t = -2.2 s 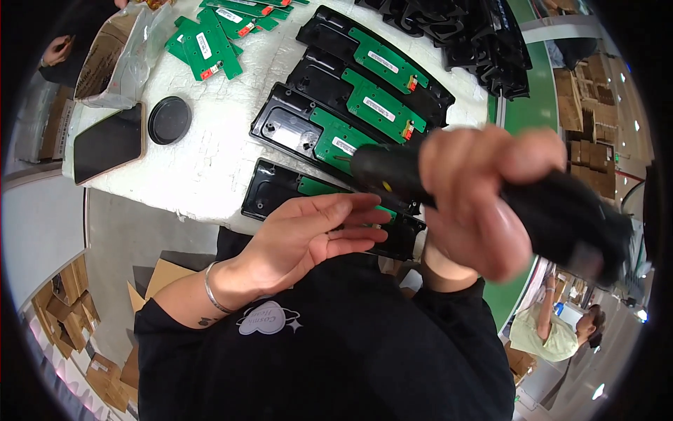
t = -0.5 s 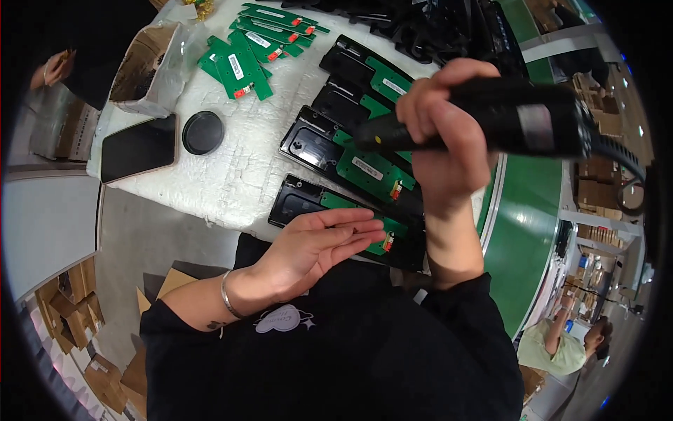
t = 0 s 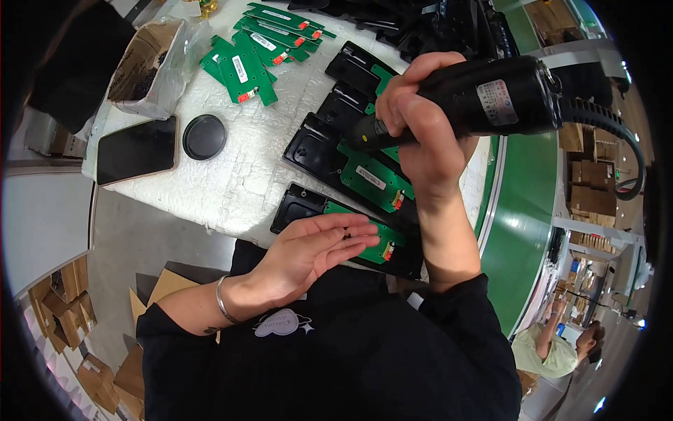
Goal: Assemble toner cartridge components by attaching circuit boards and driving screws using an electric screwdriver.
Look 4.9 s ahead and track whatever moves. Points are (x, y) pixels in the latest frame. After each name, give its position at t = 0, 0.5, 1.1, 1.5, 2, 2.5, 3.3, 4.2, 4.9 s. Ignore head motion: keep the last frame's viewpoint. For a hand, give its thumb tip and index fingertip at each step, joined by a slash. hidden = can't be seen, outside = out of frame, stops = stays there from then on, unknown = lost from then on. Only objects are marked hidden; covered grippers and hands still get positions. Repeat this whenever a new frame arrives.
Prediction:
black electric screwdriver: (452, 103) (455, 111) (492, 280) (465, 265) (452, 264) (496, 261) (488, 301) (468, 223) (485, 300)
handful of small black screws: (346, 234) hidden hidden hidden hidden hidden hidden (345, 245) (345, 253)
left hand: (342, 220)/(364, 218) (349, 210)/(363, 209) (356, 208)/(377, 214) (362, 274)/(373, 275) (371, 262)/(378, 264) (396, 236)/(405, 234) (372, 226)/(376, 239) (368, 245)/(380, 243) (355, 237)/(368, 234)
right hand: (409, 99)/(412, 70) (409, 111)/(430, 87) (512, 367)/(556, 322) (462, 285)/(486, 245) (414, 273)/(446, 242) (505, 303)/(542, 256) (505, 349)/(535, 324) (455, 216)/(464, 184) (499, 368)/(540, 336)

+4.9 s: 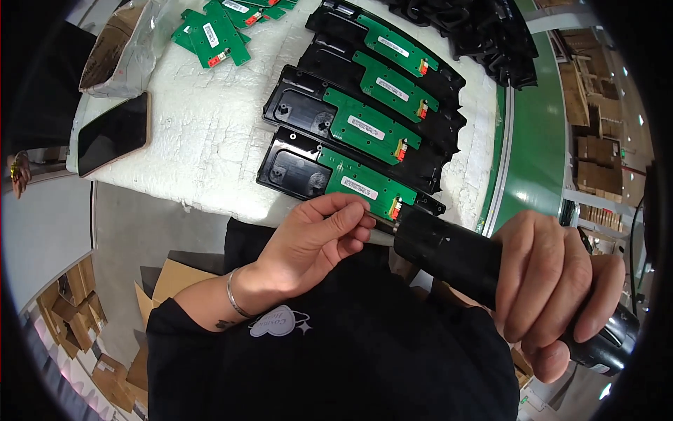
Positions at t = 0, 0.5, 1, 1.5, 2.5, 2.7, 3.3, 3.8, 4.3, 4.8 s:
black electric screwdriver: (515, 281) (470, 159) (455, 145) (505, 283) (494, 290) (483, 278) (458, 240) (489, 289) (489, 282) (481, 248)
left hand: (348, 205)/(365, 202) (356, 230)/(374, 216) (346, 224)/(373, 226) (333, 204)/(347, 194) (338, 195)/(346, 210) (346, 219)/(370, 216) (357, 245)/(368, 242) (340, 218)/(354, 218) (367, 231)/(390, 235) (363, 243)/(370, 246)
right hand: (531, 374)/(584, 332) (435, 147)/(439, 72) (360, 139)/(388, 98) (547, 350)/(596, 293) (519, 374)/(572, 331) (491, 343)/(547, 292) (418, 262)/(456, 208) (500, 371)/(558, 326) (491, 344)/(536, 298) (471, 270)/(500, 225)

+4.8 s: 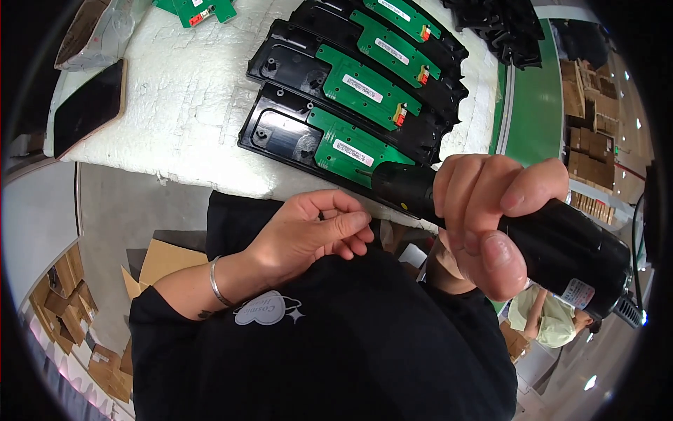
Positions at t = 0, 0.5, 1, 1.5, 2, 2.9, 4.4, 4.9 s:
black electric screwdriver: (503, 221) (507, 229) (518, 288) (519, 273) (514, 232) (526, 276) (538, 252) (535, 259)
left hand: (356, 215)/(363, 218) (349, 199)/(361, 198) (369, 194)/(379, 199) (389, 205)/(404, 214) (377, 223)/(392, 226) (374, 198)/(389, 201) (378, 184)/(391, 199) (379, 176)/(393, 181)
right hand: (490, 247)/(524, 196) (485, 265)/(530, 216) (519, 369)/(567, 340) (533, 328)/(571, 297) (503, 250)/(529, 214) (540, 346)/(578, 317) (563, 323)/(601, 285) (558, 326)/(592, 296)

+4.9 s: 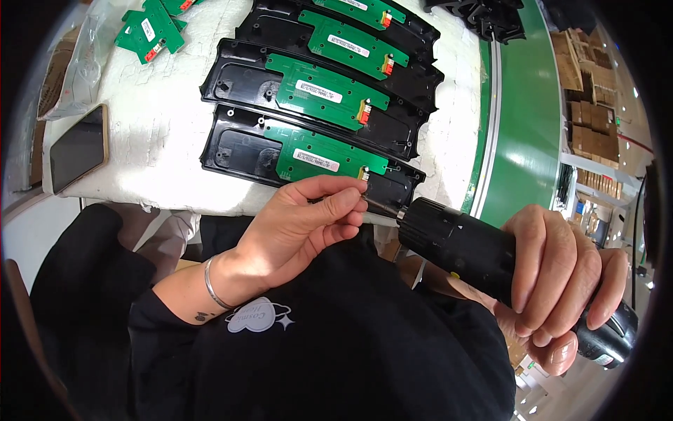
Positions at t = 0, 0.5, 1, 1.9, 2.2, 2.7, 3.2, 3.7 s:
black electric screwdriver: (517, 272) (508, 276) (502, 175) (520, 271) (513, 267) (518, 257) (520, 218) (510, 222)
handful of small black screws: hidden hidden (342, 251) hidden hidden hidden (327, 186) (338, 161)
left hand: (343, 183)/(362, 186) (340, 183)/(369, 198) (350, 220)/(374, 235) (344, 175)/(356, 184) (348, 178)/(356, 194) (356, 181)/(373, 198) (336, 153)/(360, 174) (337, 128)/(367, 138)
right hand: (543, 354)/(588, 319) (542, 356)/(586, 321) (512, 184)/(524, 120) (556, 361)/(598, 318) (546, 352)/(584, 314) (562, 326)/(594, 288) (523, 244)/(550, 200) (499, 246)/(531, 211)

